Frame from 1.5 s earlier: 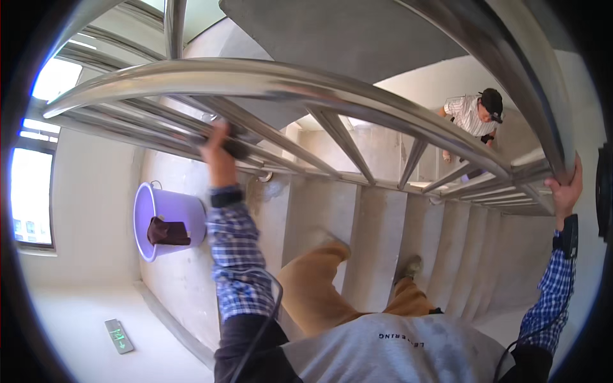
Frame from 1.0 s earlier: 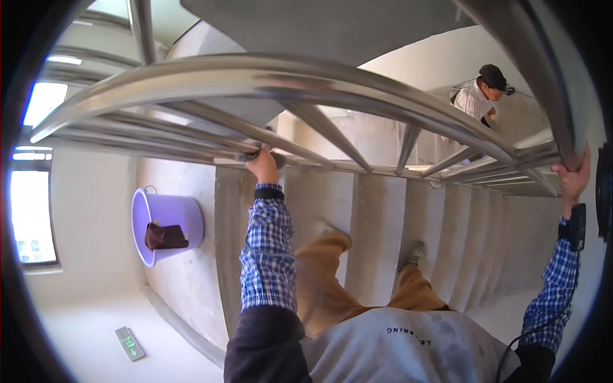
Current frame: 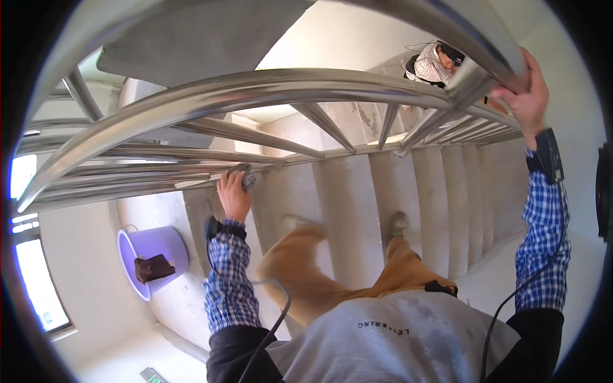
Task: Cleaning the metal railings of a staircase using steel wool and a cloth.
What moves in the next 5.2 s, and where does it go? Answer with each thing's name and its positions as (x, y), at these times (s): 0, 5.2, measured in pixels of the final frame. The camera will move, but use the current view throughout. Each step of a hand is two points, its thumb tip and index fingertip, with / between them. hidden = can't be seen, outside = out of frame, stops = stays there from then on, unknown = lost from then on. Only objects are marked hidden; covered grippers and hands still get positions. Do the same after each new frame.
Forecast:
grey steel wool pad: (243, 177) (203, 140)
left hand: (243, 186)/(243, 173) (193, 141)/(194, 124)

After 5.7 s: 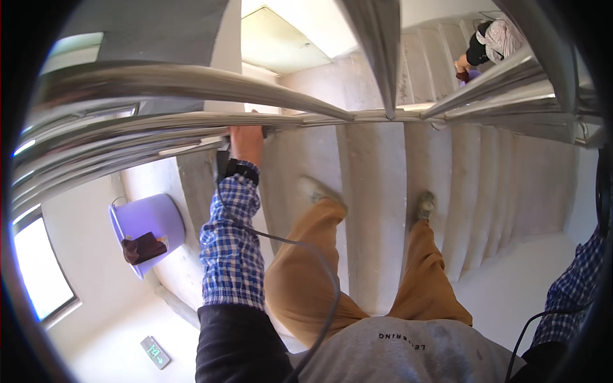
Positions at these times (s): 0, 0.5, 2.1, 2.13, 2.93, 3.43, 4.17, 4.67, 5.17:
grey steel wool pad: (251, 131) (251, 179) (306, 136) (309, 142) (263, 153) (396, 107) (326, 78) (264, 28) (227, 6)
left hand: (257, 130)/(253, 116) (249, 174)/(253, 155) (305, 169)/(317, 149) (311, 173)/(322, 153) (270, 153)/(268, 144) (435, 107)/(389, 76) (330, 4)/(337, 12) (260, 26)/(259, 25) outside

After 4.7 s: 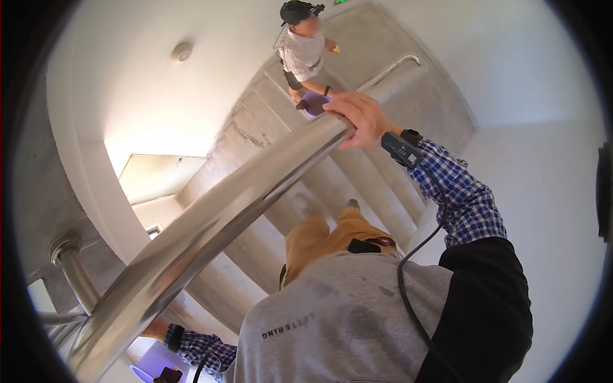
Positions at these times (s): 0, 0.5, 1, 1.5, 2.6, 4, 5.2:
grey steel wool pad: (119, 312) (109, 319) (137, 343) (154, 284) (145, 270) hidden (173, 263)
left hand: (121, 325)/(118, 313) (102, 328)/(101, 314) (138, 342)/(131, 340) (156, 299)/(150, 275) (170, 250)/(126, 242) (223, 199)/(220, 192) (182, 254)/(156, 248)
right hand: (337, 144)/(329, 105) (291, 162)/(281, 119) (289, 165)/(282, 124) (283, 158)/(278, 116) (297, 149)/(299, 108) (301, 141)/(305, 99) (303, 135)/(304, 92)

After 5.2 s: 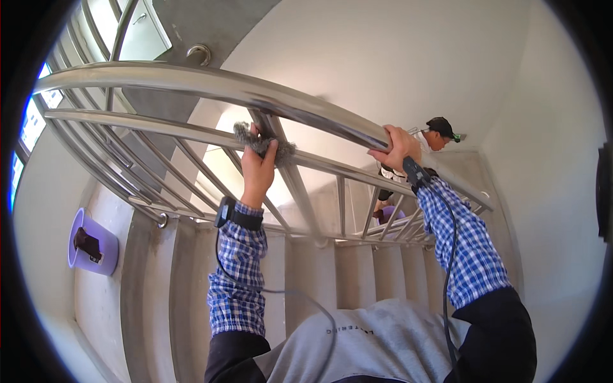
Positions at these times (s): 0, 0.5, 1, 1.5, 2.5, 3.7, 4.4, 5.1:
grey steel wool pad: (261, 143) (280, 218) (300, 196) (306, 189) (281, 132) (281, 127) (364, 120) (414, 161)
left hand: (274, 141)/(263, 128) (273, 208)/(281, 203) (282, 197)/(285, 192) (297, 186)/(301, 182) (252, 299)/(257, 299) (278, 291)/(280, 292) (222, 131)/(213, 121) (221, 140)/(220, 137)
right hand: (375, 156)/(388, 130) (313, 218)/(319, 195) (316, 188)/(312, 195) (324, 182)/(315, 179) (276, 129)/(275, 122) (266, 138)/(277, 121) (361, 130)/(358, 113) (410, 179)/(406, 152)

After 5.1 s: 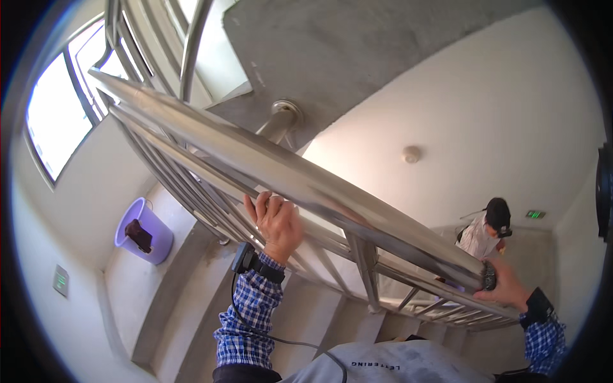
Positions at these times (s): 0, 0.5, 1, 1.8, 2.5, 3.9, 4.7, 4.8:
grey steel wool pad: (488, 276) (323, 177) (271, 141) (435, 245) (431, 233) (359, 260) (351, 253) (350, 251)
left hand: (293, 210)/(293, 205) (280, 210)/(275, 198) (268, 225)/(260, 212) (280, 220)/(272, 217) (280, 223)/(274, 218) (280, 218)/(274, 211) (278, 220)/(272, 213) (271, 219)/(265, 210)
right hand: (477, 296)/(484, 263) (317, 198)/(318, 197) (261, 136)/(262, 173) (447, 256)/(427, 251) (442, 240)/(426, 241) (360, 257)/(352, 263) (354, 262)/(353, 268) (354, 257)/(354, 266)

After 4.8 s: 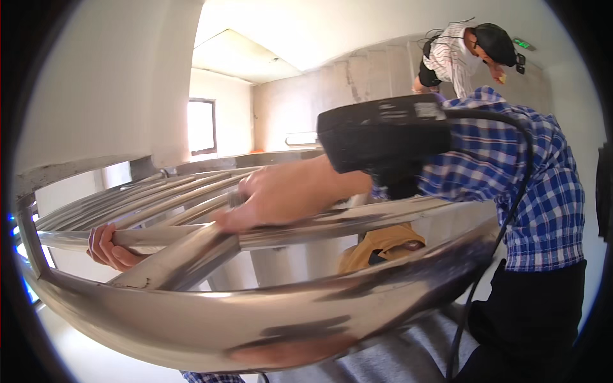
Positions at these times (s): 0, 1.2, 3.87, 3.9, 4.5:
grey steel wool pad: (237, 198) (557, 67) (381, 141) (342, 151) (535, 153)
left hand: (115, 249)/(113, 224) (113, 215)/(109, 203) (109, 189)/(103, 180) (108, 196)/(102, 187) (110, 197)/(103, 189)
right hand: (240, 220)/(261, 210) (563, 108)/(564, 91) (417, 152)/(416, 149) (363, 163)/(363, 155) (523, 148)/(517, 144)

